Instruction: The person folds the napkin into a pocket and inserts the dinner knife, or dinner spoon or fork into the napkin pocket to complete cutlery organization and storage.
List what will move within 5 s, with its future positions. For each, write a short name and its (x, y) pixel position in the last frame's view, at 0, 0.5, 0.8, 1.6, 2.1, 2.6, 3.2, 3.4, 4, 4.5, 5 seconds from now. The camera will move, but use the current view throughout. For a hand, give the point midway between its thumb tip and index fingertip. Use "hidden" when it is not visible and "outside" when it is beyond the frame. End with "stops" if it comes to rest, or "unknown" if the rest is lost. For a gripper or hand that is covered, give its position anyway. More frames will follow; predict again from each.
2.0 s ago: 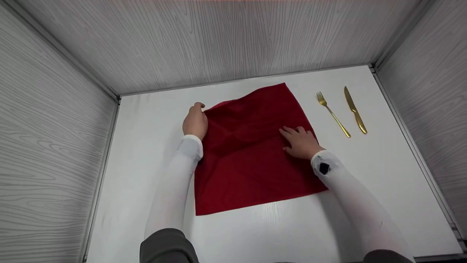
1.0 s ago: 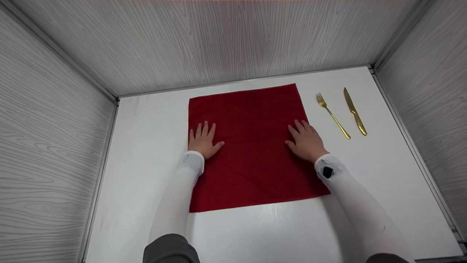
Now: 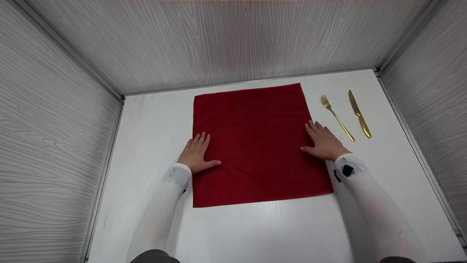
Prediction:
red cloth napkin: (255, 143) (255, 144) (256, 144) (258, 146) (258, 146) (259, 148) (259, 150) (259, 150) stops
left hand: (212, 145) (204, 159) (205, 160) (211, 161) (203, 145) unknown
right hand: (300, 133) (309, 150) (308, 151) (309, 151) (301, 140) unknown

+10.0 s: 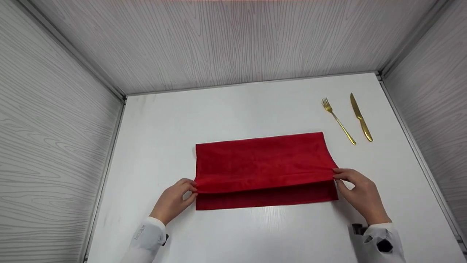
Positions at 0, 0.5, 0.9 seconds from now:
red cloth napkin: (264, 171) (265, 172) (262, 156)
left hand: (194, 190) (198, 201) (198, 183)
right hand: (332, 176) (327, 192) (322, 174)

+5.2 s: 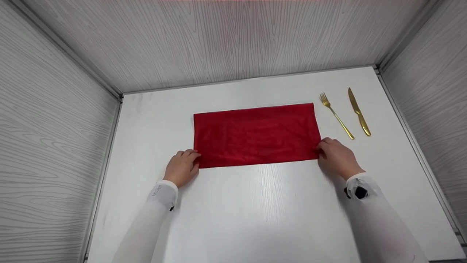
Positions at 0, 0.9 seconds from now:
left hand: (196, 155) (233, 139)
right hand: (315, 150) (282, 130)

